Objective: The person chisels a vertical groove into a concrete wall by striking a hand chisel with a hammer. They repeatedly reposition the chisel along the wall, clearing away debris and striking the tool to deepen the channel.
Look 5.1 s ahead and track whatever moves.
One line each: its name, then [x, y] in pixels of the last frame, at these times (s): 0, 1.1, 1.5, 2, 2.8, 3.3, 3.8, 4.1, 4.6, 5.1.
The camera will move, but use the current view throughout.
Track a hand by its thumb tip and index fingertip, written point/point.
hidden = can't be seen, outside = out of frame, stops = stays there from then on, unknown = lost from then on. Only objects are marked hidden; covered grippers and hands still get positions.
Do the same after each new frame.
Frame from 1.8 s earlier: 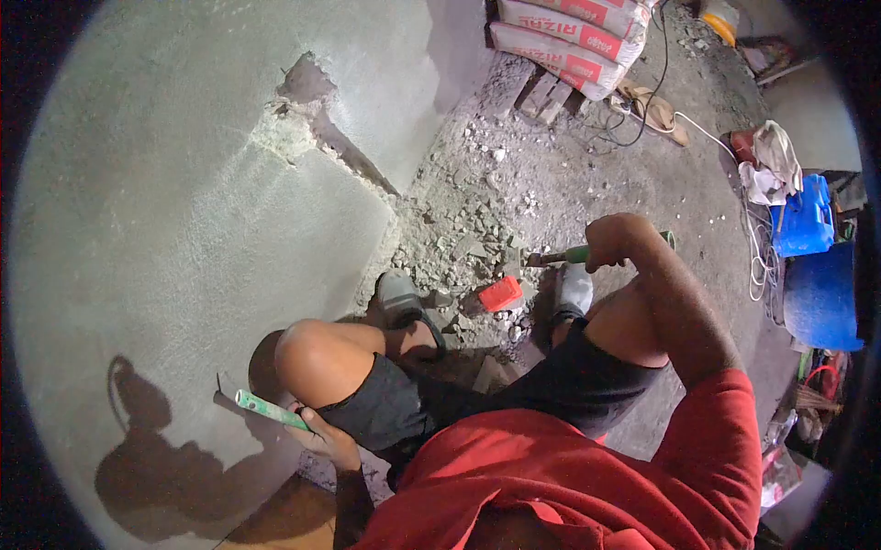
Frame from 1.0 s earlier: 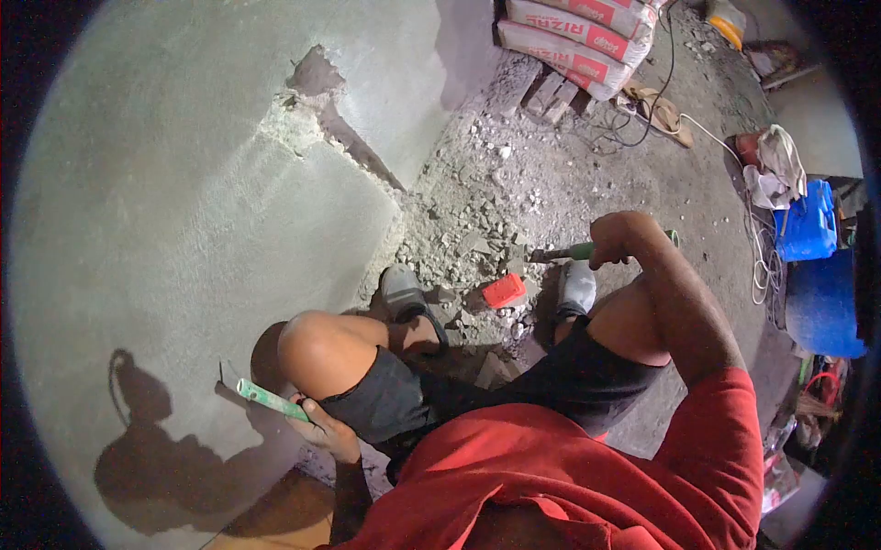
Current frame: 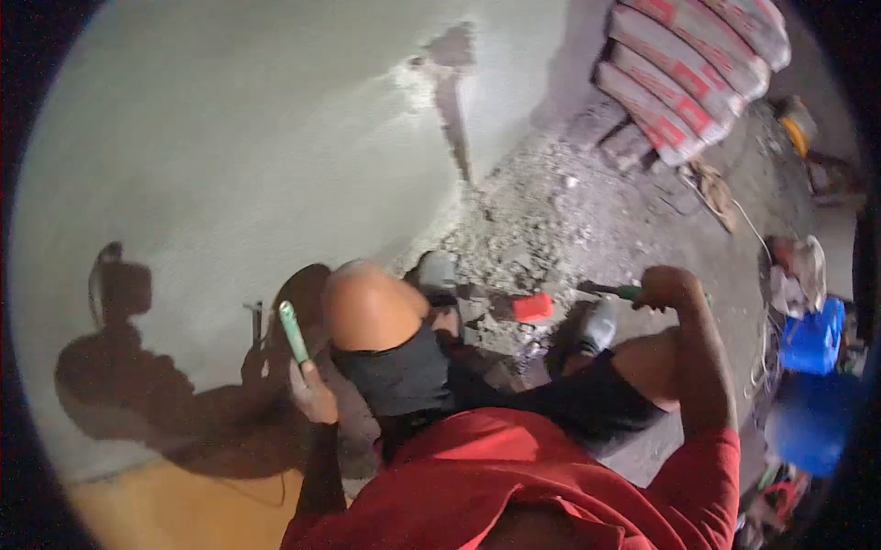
claw hammer with green handle: [629, 293] [644, 215] [645, 211] [652, 260] [615, 194] [597, 164] [609, 185] [607, 227] [596, 209] [590, 198]
chisel with yellow hand guard: hidden hidden [847, 342] [558, 96] [497, 149] [493, 148] [515, 206] [532, 175] [516, 162] [508, 168]
left hand: [307, 360]/[296, 353] [826, 397]/[850, 363] [835, 339]/[840, 324] [583, 113]/[575, 94] [508, 160]/[503, 146] [503, 160]/[499, 146] [514, 208]/[517, 192] [544, 184]/[539, 170] [526, 176]/[526, 159] [517, 177]/[518, 166]
right hand: [637, 305]/[655, 305] [615, 231]/[629, 249] [621, 238]/[628, 254] [636, 265]/[643, 284] [619, 192]/[603, 207] [582, 161]/[576, 180] [603, 172]/[598, 191] [606, 217]/[597, 240] [596, 202]/[584, 229] [589, 189]/[581, 212]

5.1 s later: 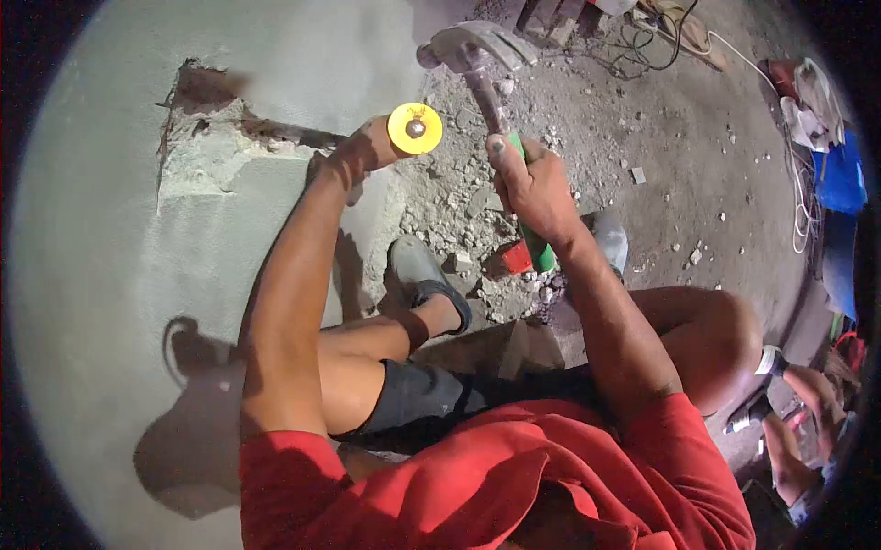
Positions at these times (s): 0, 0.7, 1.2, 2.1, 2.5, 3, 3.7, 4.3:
claw hammer with green handle: [507, 143] [482, 196] [491, 180] [547, 146] [541, 181] [528, 206] [634, 129] [500, 198]
chisel with yellow hand guard: [402, 135] [397, 136] [386, 151] [453, 162] [444, 146] [441, 144] [433, 141] [426, 139]
left hand: [417, 140]/[415, 124] [409, 152]/[407, 126] [405, 155]/[403, 134] [463, 164]/[462, 154] [457, 141]/[455, 133] [453, 142]/[448, 130] [450, 135]/[447, 121] [447, 135]/[440, 124]
right hand: [495, 135]/[505, 165] [459, 189]/[472, 189] [474, 179]/[498, 190] [540, 135]/[537, 167] [531, 173]/[524, 194] [523, 182]/[521, 196] [602, 115]/[579, 137] [503, 183]/[504, 204]

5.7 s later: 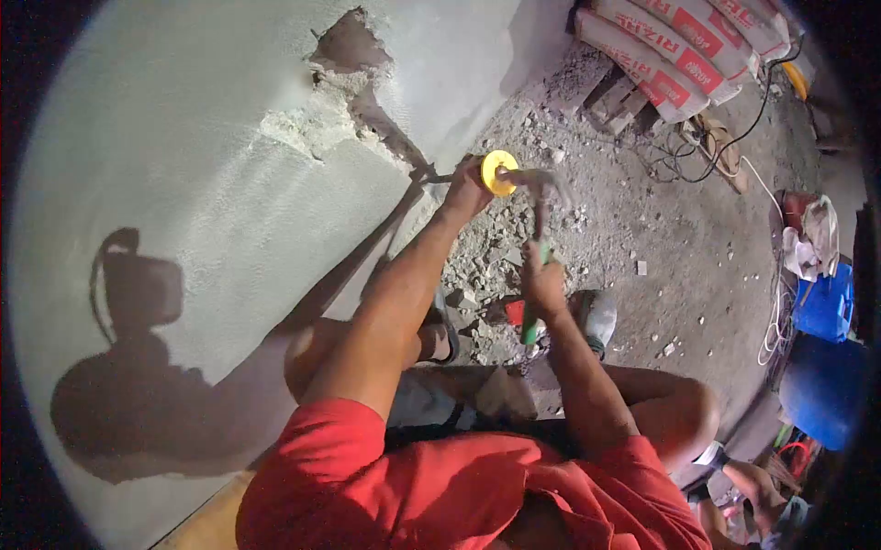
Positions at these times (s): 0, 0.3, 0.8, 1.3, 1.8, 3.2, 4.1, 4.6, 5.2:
claw hammer with green handle: [540, 250] [721, 220] [713, 219] [603, 191] [541, 218] [534, 232] [632, 221] [583, 237] [551, 305]
chisel with yellow hand guard: [483, 175] [482, 173] [474, 167] [459, 156] [460, 156] [455, 155] [504, 238] [471, 209] [464, 213]
left hand: [503, 173]/[502, 167] [500, 177]/[498, 163] [490, 167]/[491, 154] [474, 171]/[469, 152] [476, 170]/[473, 152] [470, 171]/[467, 150] [519, 249]/[522, 247] [486, 219]/[483, 195] [477, 219]/[476, 198]
right hand: [529, 243]/[529, 260] [684, 198]/[652, 203] [707, 211]/[671, 189] [593, 197]/[595, 204] [528, 224]/[536, 225] [528, 225]/[535, 237] [626, 210]/[611, 234] [566, 237]/[562, 258] [529, 289]/[531, 287]

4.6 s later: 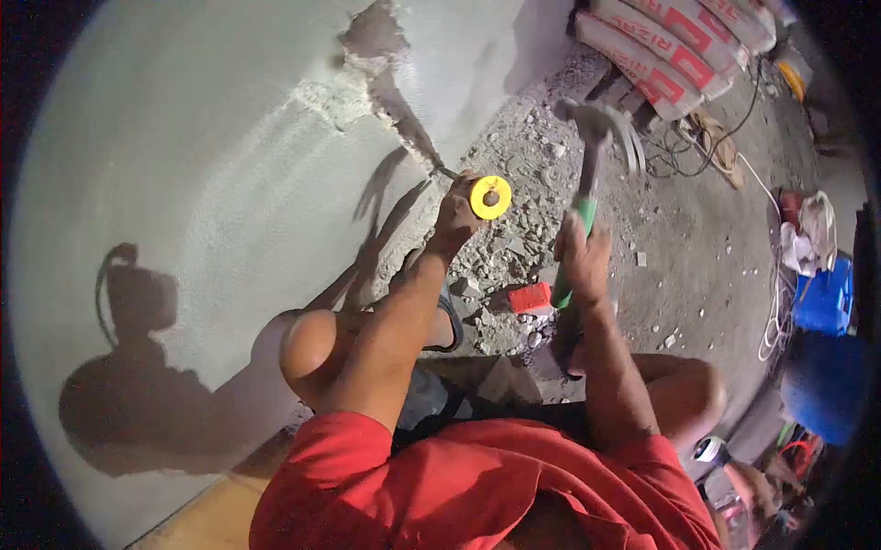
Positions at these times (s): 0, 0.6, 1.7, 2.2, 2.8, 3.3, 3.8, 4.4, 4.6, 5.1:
claw hammer with green handle: [584, 212] [555, 281] [548, 245] [552, 232] [597, 199] [622, 200] [634, 203] [548, 220] [565, 166] [637, 103]
chisel with yellow hand guard: [478, 191] [470, 195] [471, 181] [479, 177] [475, 174] [523, 214] [505, 207] [438, 164] [443, 154] [447, 156]
left hand: [491, 201]/[489, 177] [483, 202]/[482, 181] [487, 184]/[482, 167] [493, 183]/[488, 168] [487, 175]/[486, 162] [527, 219]/[529, 202] [515, 209]/[511, 192] [450, 166]/[448, 150] [461, 167]/[456, 148] [461, 164]/[456, 147]
right hand: [568, 211]/[565, 233] [534, 266]/[535, 265] [533, 247]/[536, 251] [537, 236]/[542, 242] [570, 202]/[568, 207] [597, 196]/[595, 208] [609, 204]/[606, 212] [543, 226]/[544, 228] [552, 191]/[549, 194] [599, 130]/[588, 143]

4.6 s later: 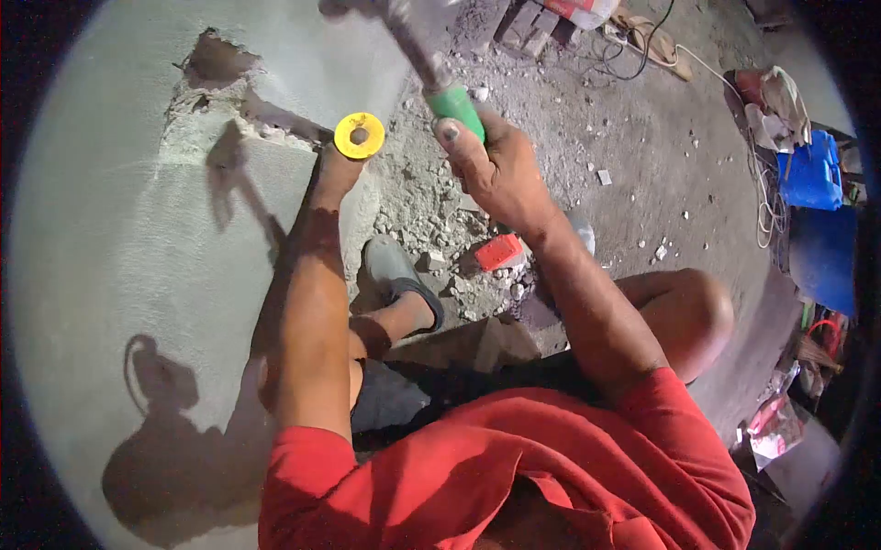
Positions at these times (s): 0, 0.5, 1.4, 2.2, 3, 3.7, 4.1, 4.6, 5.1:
claw hammer with green handle: [452, 107] [493, 3] [485, 79] [459, 149] [521, 118] [497, 142] [485, 187] [461, 215] [461, 215]
chisel with yellow hand guard: [352, 140] [358, 140] [363, 138] [365, 135] [430, 181] [355, 152] [395, 182] [363, 184] [368, 178]
left hand: [374, 146]/[364, 129] [374, 143]/[364, 128] [379, 142]/[370, 128] [383, 136]/[377, 120] [423, 172]/[429, 167] [367, 149]/[362, 140] [396, 183]/[398, 167] [378, 180]/[367, 165] [386, 180]/[365, 158]
right hand: [441, 140]/[450, 144] [447, 51]/[458, 73] [473, 87]/[487, 111] [447, 151]/[463, 159] [509, 120]/[519, 153] [494, 151]/[509, 183] [464, 195]/[469, 192] [454, 225]/[463, 217] [434, 226]/[448, 212]

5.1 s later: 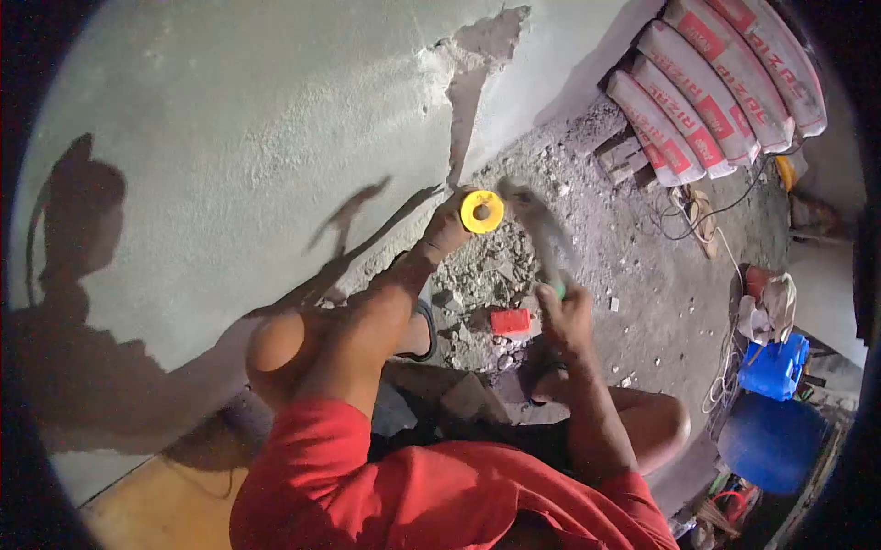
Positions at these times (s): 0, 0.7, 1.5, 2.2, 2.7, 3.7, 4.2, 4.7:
claw hammer with green handle: [555, 285] [599, 269] [629, 274] [686, 214] [557, 217] [560, 211] [659, 221] [643, 218]
chisel with yellow hand guard: [474, 206] [504, 260] [529, 221] [486, 171] [481, 185] [473, 173] [510, 219] [480, 163]
left hand: [487, 218]/[482, 190] [518, 262]/[523, 250] [544, 231]/[541, 212] [497, 185]/[494, 167] [488, 190]/[483, 173] [479, 181]/[476, 163] [516, 225]/[515, 214] [493, 177]/[494, 154]
right hand: [539, 282]/[537, 275] [590, 268]/[586, 284] [626, 277]/[614, 287] [688, 224]/[658, 231] [552, 217]/[556, 228] [554, 215]/[563, 229] [655, 220]/[634, 239] [642, 223]/[622, 245]

